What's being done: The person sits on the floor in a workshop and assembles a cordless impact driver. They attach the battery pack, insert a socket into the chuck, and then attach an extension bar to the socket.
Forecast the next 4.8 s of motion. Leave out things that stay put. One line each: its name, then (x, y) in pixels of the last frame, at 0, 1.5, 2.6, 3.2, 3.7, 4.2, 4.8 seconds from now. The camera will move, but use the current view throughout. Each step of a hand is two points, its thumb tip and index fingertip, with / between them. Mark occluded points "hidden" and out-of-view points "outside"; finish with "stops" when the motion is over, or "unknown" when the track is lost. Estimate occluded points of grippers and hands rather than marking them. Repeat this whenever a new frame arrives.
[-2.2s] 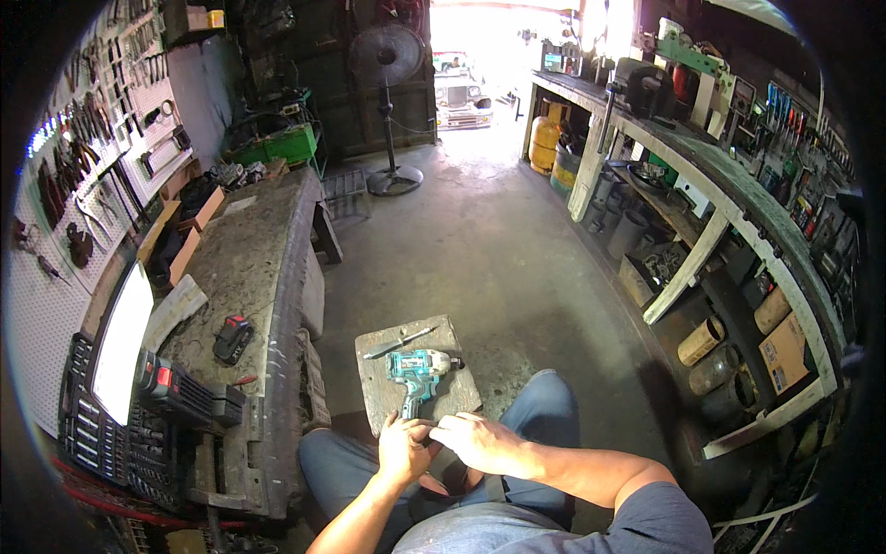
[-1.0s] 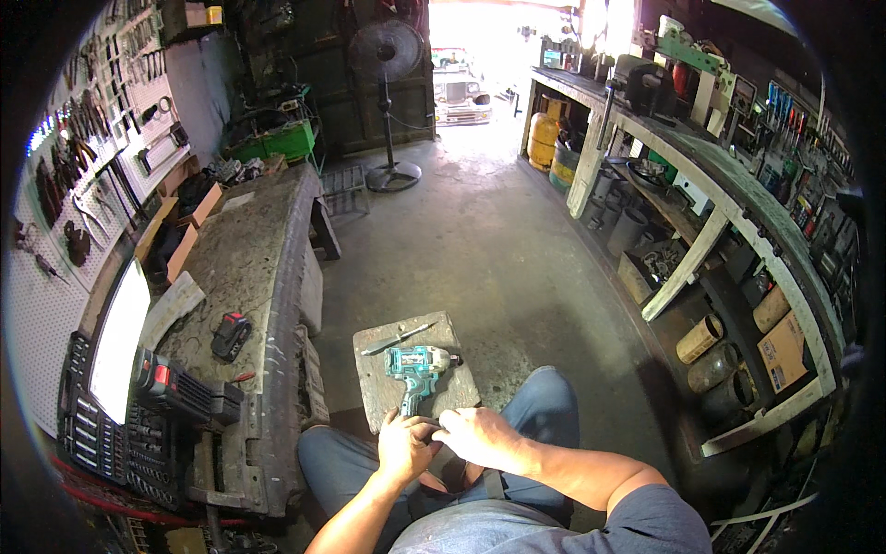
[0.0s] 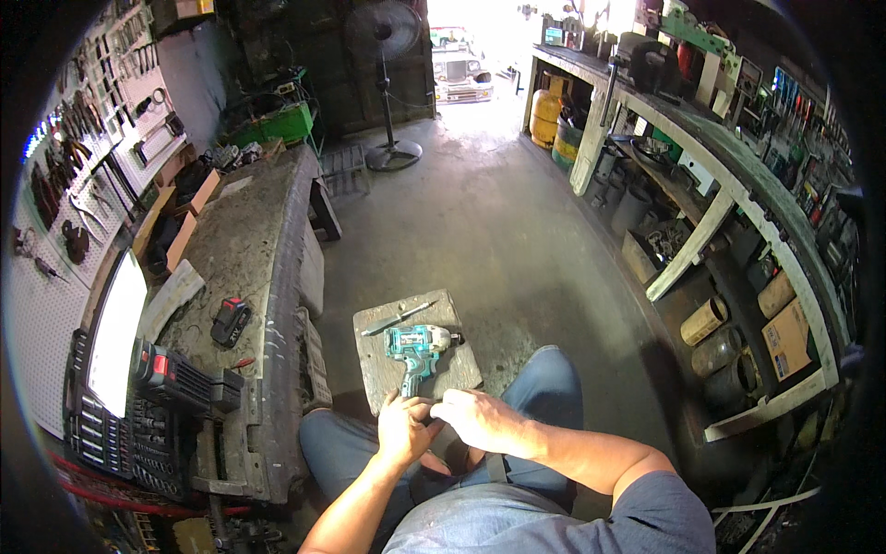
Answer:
teal cordless impact driver: (417, 356) (416, 357) (413, 360) (418, 360) (424, 360) (415, 380) (433, 378)
small L-shaped hex key: hidden hidden (435, 417) (467, 397) (465, 408) hidden hidden
left hand: (443, 424)/(437, 412) (439, 425)/(441, 410) (430, 432)/(413, 395) (446, 435)/(436, 399) (454, 410)/(445, 390) (361, 388)/(376, 390) (370, 397)/(376, 390)
right hand: (447, 421)/(437, 411) (449, 424)/(435, 418) (441, 417)/(436, 412) (470, 387)/(463, 390) (466, 402)/(459, 411) (438, 388)/(423, 404) (425, 387)/(420, 394)

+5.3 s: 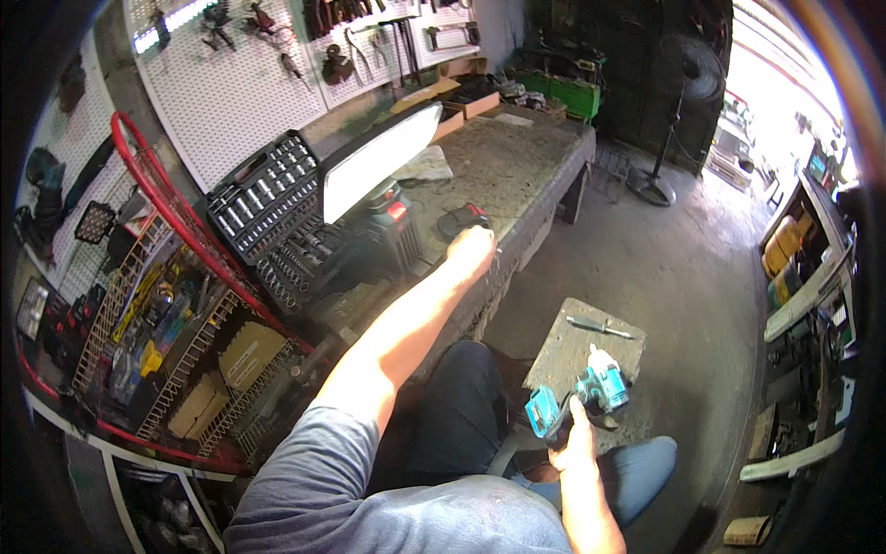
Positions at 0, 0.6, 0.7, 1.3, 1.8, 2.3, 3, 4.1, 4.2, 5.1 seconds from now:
teal cordless impact driver: (581, 391) (579, 396) (580, 393) (585, 376) (588, 368) (578, 377) stops
gray-handled bit screwdriver: (599, 328) (599, 328) (599, 328) (599, 328) (599, 328) (599, 328) (599, 328) (615, 331) (622, 335) (587, 400)
left hand: (482, 249)/(483, 248) (508, 290)/(507, 274) (533, 366)/(534, 335) (572, 381)/(559, 350) (523, 399)/(556, 404) (525, 440)/(553, 427) (515, 338)/(515, 330) (607, 339)/(614, 322) (615, 339)/(624, 323) (578, 365)/(580, 368)
right hand: (575, 398)/(565, 402) (574, 400)/(569, 402) (575, 400)/(568, 401) (567, 403)/(560, 399) (572, 447)/(564, 450) (581, 440)/(569, 433) (551, 441)/(571, 409) (632, 377)/(633, 368) (627, 387)/(630, 378) (586, 422)/(595, 405)

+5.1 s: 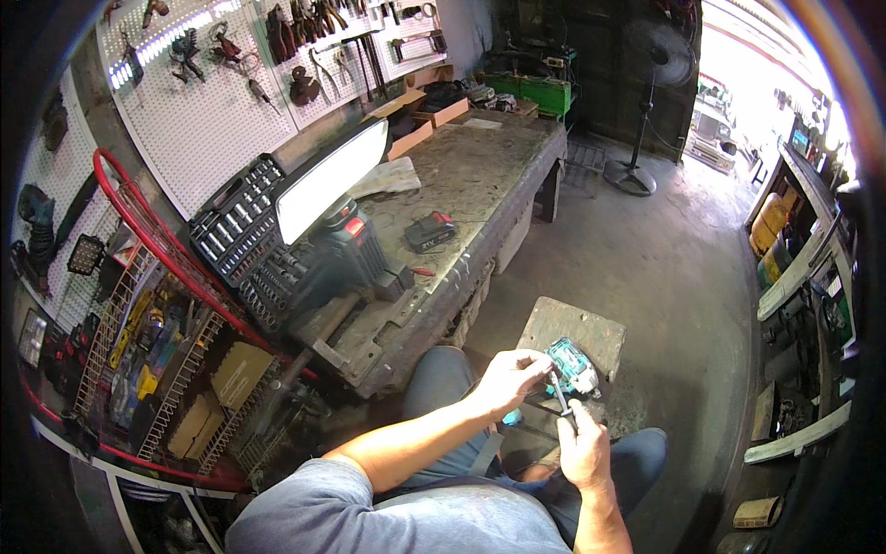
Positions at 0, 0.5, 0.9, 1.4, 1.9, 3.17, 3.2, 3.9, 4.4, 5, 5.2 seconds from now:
gray-handled bit screwdriver: (562, 397) (578, 442) (579, 446) (535, 440) hidden hidden hidden (517, 445) (521, 467) (518, 473) (516, 472)
left hand: (549, 363)/(553, 366) (448, 264)/(444, 264) (455, 280)/(451, 278) (309, 339)/(308, 329) (279, 268)/(269, 268) (265, 229)/(266, 228) (265, 229)/(265, 228) (327, 344)/(324, 334) (479, 455)/(486, 445) (485, 464)/(491, 454) (489, 467)/(494, 455)
right hand: (563, 420)/(571, 402) (573, 453)/(583, 440) (570, 457)/(578, 445) (535, 450)/(536, 435) (560, 469)/(565, 467) (594, 479)/(598, 485) (594, 479)/(598, 485) (526, 456)/(521, 443) (525, 475)/(517, 460) (518, 477)/(513, 467) (519, 479)/(513, 470)

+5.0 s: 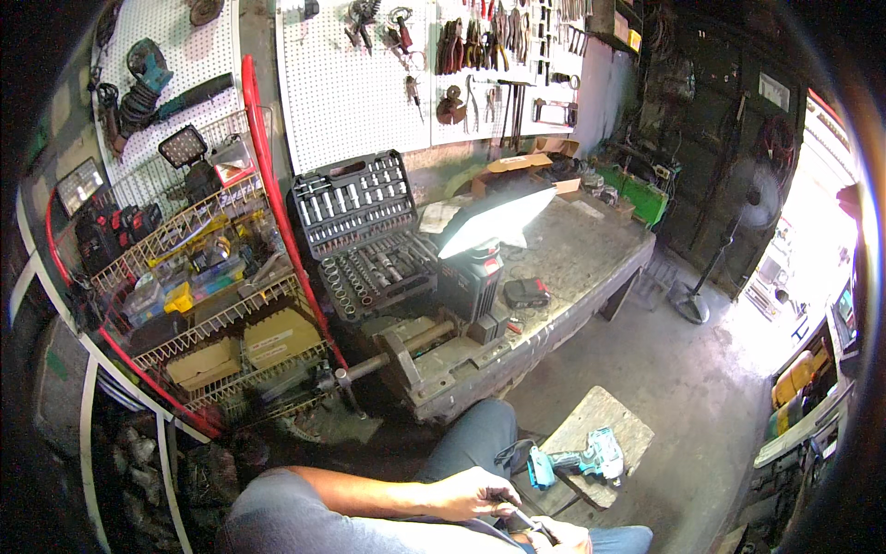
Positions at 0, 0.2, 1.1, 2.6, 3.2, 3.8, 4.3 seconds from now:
gray-handled bit screwdriver: (537, 528) (535, 527) (607, 503) stops
left hand: (512, 512)/(516, 505) (515, 515)/(519, 506) (590, 479)/(608, 426) (590, 481)/(609, 430) unknown
right hand: (533, 531)/(532, 522) (533, 533)/(529, 525) (606, 513)/(609, 509) (599, 507)/(598, 506) (619, 512)/(613, 512) (612, 518)/(615, 511) (608, 522)/(610, 513)

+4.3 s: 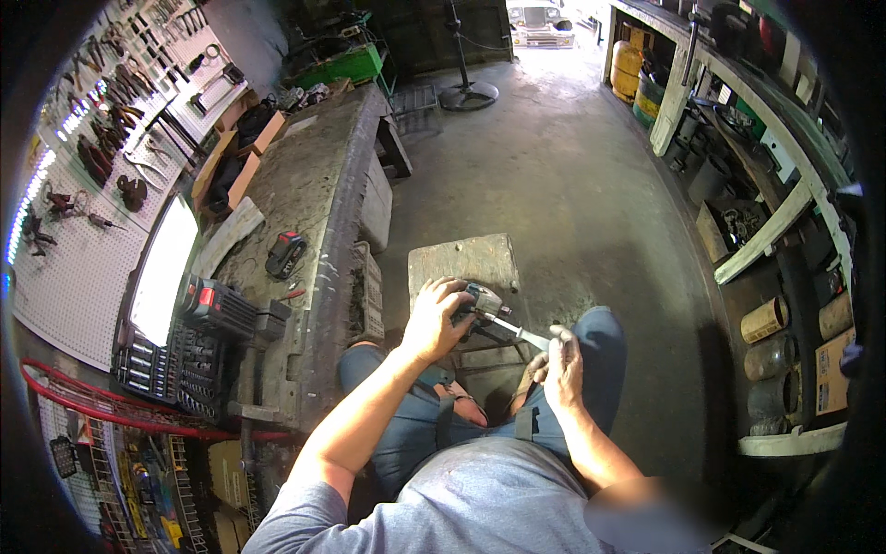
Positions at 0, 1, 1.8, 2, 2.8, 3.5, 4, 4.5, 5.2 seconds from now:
teal cordless impact driver: (475, 305) (472, 300) (478, 302) (472, 297) (455, 319) (455, 319) (469, 324) stops
gray-handled bit screwdriver: (525, 334) (525, 335) (523, 334) (530, 332) (571, 328) (531, 308) stops
left hand: (473, 318)/(470, 298) (473, 320)/(475, 308) (474, 321)/(477, 309) (477, 322)/(483, 309) (407, 267)/(408, 262) (376, 257)/(375, 243) (488, 306)/(488, 290) stops
right hand: (550, 343)/(546, 332) (546, 341)/(547, 330) (551, 338)/(547, 332) (549, 344)/(555, 327) (591, 341)/(595, 332) (550, 315)/(553, 308) (555, 311)/(550, 322) (553, 314)/(550, 317) (554, 328)/(561, 308)

